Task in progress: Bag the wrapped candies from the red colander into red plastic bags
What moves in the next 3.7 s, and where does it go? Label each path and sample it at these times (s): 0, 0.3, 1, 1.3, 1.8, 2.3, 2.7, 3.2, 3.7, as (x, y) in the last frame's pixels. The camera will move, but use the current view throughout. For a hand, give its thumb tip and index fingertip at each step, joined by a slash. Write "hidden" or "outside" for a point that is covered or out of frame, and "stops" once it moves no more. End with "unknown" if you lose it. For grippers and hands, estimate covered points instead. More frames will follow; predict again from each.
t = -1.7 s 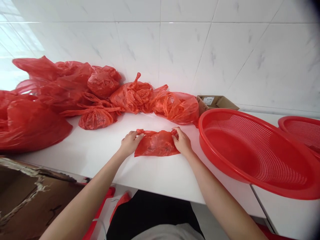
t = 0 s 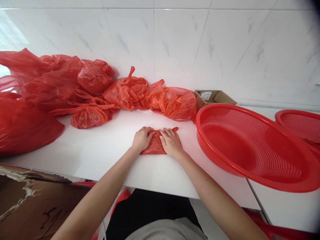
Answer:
small flat red plastic bag of candies: (155, 143) (156, 142) (149, 146) (137, 148) (146, 152) (106, 135) (81, 124) (82, 129) (90, 121)
left hand: (153, 131)/(154, 131) (146, 128)/(147, 129) (130, 123)/(131, 125) (122, 119)/(124, 121) (149, 140)/(154, 134) unknown
right hand: (161, 137)/(160, 130) (170, 132)/(167, 127) (162, 136)/(172, 144) (157, 145)/(172, 147) (166, 134)/(175, 143) (166, 133)/(172, 142) (162, 136)/(169, 143) (159, 139)/(167, 145) (158, 140)/(166, 145)

